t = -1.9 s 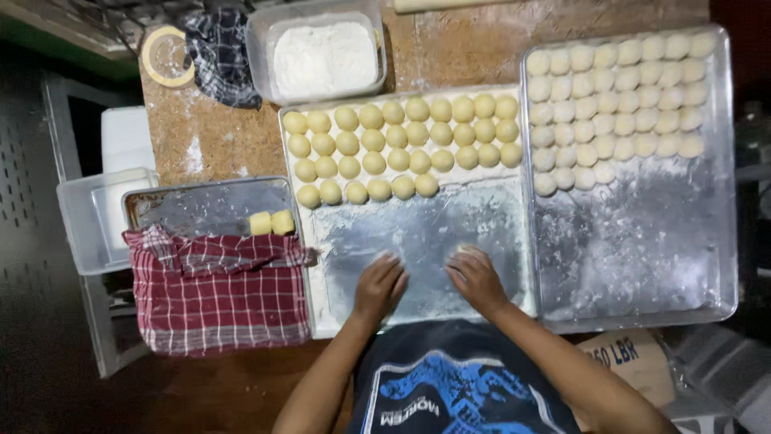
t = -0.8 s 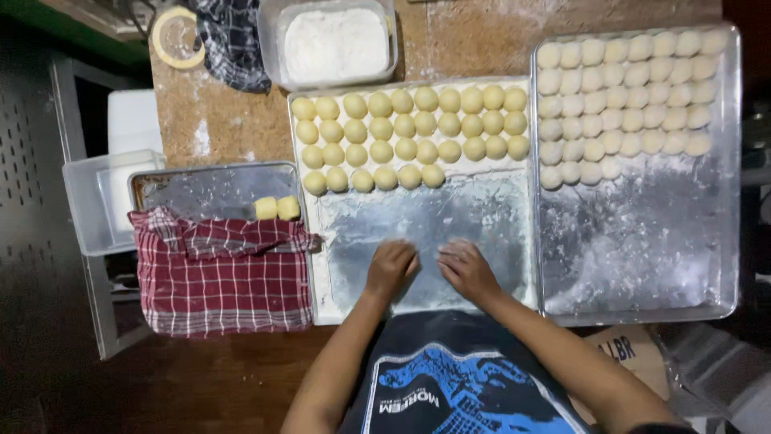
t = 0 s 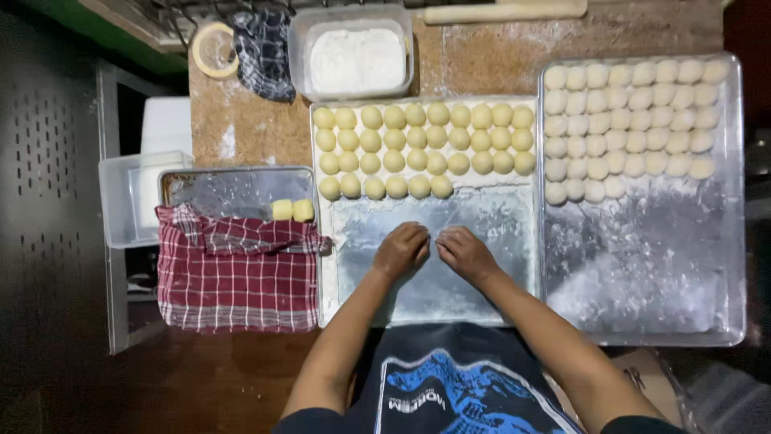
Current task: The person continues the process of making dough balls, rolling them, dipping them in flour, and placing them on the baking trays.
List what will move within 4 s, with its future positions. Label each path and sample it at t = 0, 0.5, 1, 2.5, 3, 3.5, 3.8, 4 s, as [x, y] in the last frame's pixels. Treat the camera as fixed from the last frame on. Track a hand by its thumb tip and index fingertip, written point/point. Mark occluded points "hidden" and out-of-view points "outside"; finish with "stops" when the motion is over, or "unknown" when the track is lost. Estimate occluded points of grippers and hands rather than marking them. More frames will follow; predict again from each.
pale dough ball: hidden hidden hidden hidden hidden [406, 255] [385, 185] [340, 52]
pale dough ball: hidden hidden hidden [468, 249] [470, 246] [466, 247] [426, 156] [366, 54]
left hand: [430, 245]/[426, 240] [407, 247]/[402, 250] [430, 257]/[427, 255] [421, 247]/[419, 244] [424, 270]/[420, 265] [409, 273]/[409, 258] [393, 201]/[392, 185] [351, 63]/[344, 51]
right hand: [439, 249]/[441, 247] [464, 244]/[464, 244] [445, 258]/[451, 258] [451, 259]/[458, 243] [466, 274]/[464, 245] [464, 264]/[461, 247] [425, 173]/[427, 151] [357, 72]/[361, 46]

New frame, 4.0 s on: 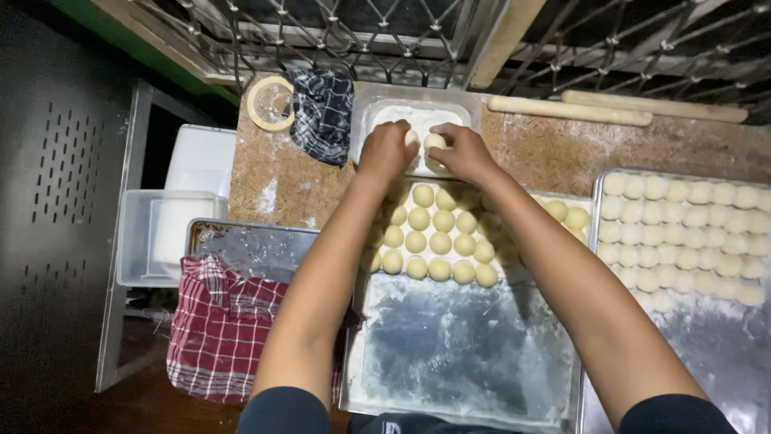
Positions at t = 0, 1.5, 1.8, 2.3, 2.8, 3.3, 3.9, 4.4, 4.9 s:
pale dough ball: [410, 139] [408, 139] [409, 141] [411, 145] [423, 160] [486, 206] [608, 331] [693, 302] [693, 302]
pale dough ball: [435, 143] [428, 142] [431, 149] [453, 155] outside [674, 299] stops
left hand: [419, 151]/[414, 137] [409, 157]/[408, 141] [407, 153]/[409, 138] [420, 156]/[418, 139] [434, 174]/[427, 162] [505, 223]/[505, 208] [579, 315]/[583, 303] [510, 315]/[516, 305] [488, 304]/[491, 294]
right hand: [425, 160]/[430, 135] [427, 162]/[425, 145] [431, 161]/[427, 150] [454, 168]/[453, 152] [712, 324]/[745, 324] [684, 323]/[708, 315] [637, 348]/[629, 326] [691, 330]/[711, 319] [714, 327]/[725, 318]

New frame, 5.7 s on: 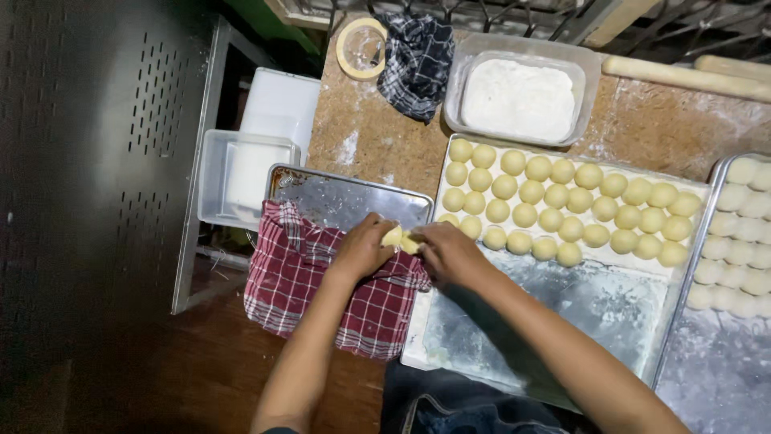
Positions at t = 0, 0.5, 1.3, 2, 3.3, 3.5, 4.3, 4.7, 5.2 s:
yellow dough piece: [393, 236] [377, 230] [508, 332] hidden [503, 326] hidden hidden hidden hidden
yellow dough piece: [411, 244] [412, 238] [567, 336] [575, 333] [579, 340] hidden hidden hidden hidden
left hand: [395, 255]/[398, 232] [386, 241]/[387, 226] [501, 337]/[506, 324] [529, 321]/[531, 297] [499, 335]/[501, 324] [540, 334]/[541, 316] [523, 338]/[523, 327] [514, 341]/[515, 335] [536, 332]/[534, 326]
right hand: [427, 253]/[420, 239] [412, 256]/[415, 241] [564, 350]/[561, 330] [571, 334]/[583, 322] [570, 346]/[576, 339] [544, 326]/[549, 321] [549, 345]/[551, 341] [552, 351]/[553, 348] [542, 330]/[555, 337]

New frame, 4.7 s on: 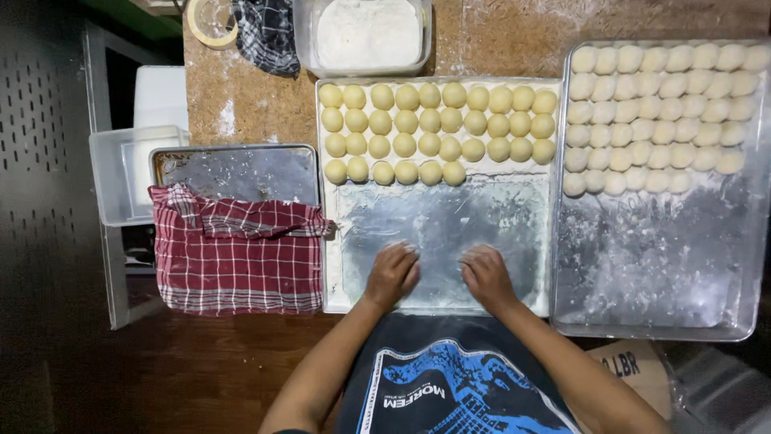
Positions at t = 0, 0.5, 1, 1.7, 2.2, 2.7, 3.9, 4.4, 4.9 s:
left hand: [419, 266]/[418, 260] [436, 252]/[433, 248] [426, 241]/[424, 237] [425, 260]/[422, 256] [420, 238]/[417, 236] [400, 246]/[396, 246] [415, 271]/[412, 266] [433, 246]/[428, 246] [411, 257]/[406, 259]
right hand: [459, 268]/[459, 265] [446, 251]/[459, 255] [441, 241]/[448, 244] [442, 261]/[444, 257] [444, 241]/[448, 237] [465, 246]/[469, 242] [462, 268]/[463, 265] [441, 254]/[442, 249] [465, 257]/[469, 255]

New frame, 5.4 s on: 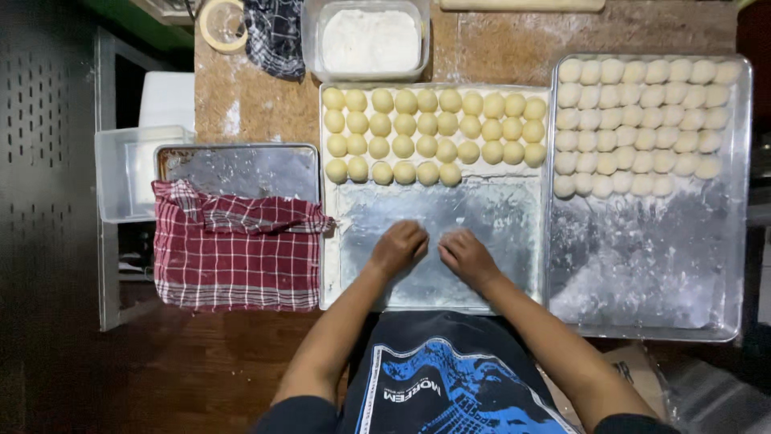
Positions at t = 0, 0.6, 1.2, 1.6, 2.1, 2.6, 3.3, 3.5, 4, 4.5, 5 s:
yellow dough piece: hidden [468, 247] [468, 247] [464, 245] hidden hidden [474, 241] [470, 249] [465, 264] [386, 63] [364, 41]
left hand: [426, 248]/[423, 246] [422, 260]/[419, 258] [418, 263]/[414, 259] [422, 260]/[411, 237] [424, 237]/[420, 236] [418, 257]/[416, 254] [423, 261]/[419, 259] [414, 252]/[414, 240] [414, 266]/[412, 244] [414, 268]/[398, 238] [412, 265]/[395, 239]
right hand: [443, 256]/[448, 254] [467, 277]/[487, 243] [466, 275]/[488, 241] [443, 259]/[465, 241] [442, 241]/[446, 236] [457, 259]/[459, 254] [468, 274]/[478, 240] [465, 267]/[466, 242] [458, 283]/[459, 261] [374, 78]/[379, 60] [363, 70]/[361, 52]

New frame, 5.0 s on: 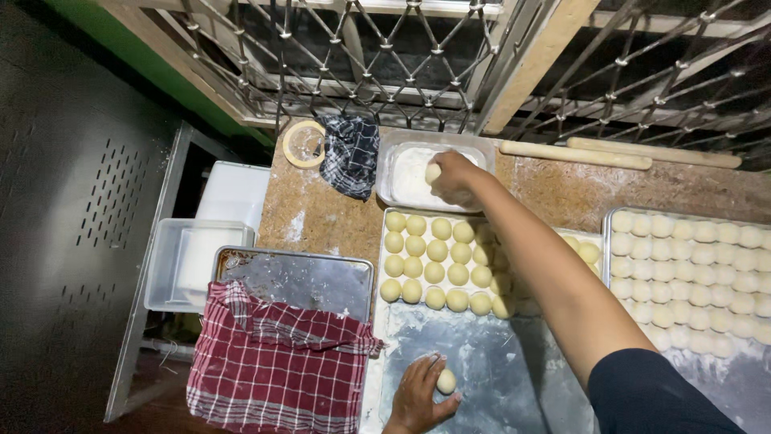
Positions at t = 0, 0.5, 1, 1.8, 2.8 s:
yellow dough piece: [446, 381] [446, 381] [445, 382] [455, 384] [458, 395]
yellow dough piece: [434, 174] [444, 183] [446, 182] [604, 337] [756, 352]
right hand: [432, 201]/[429, 182] [444, 202]/[447, 196] [441, 198]/[437, 181] [599, 345]/[593, 324] outside

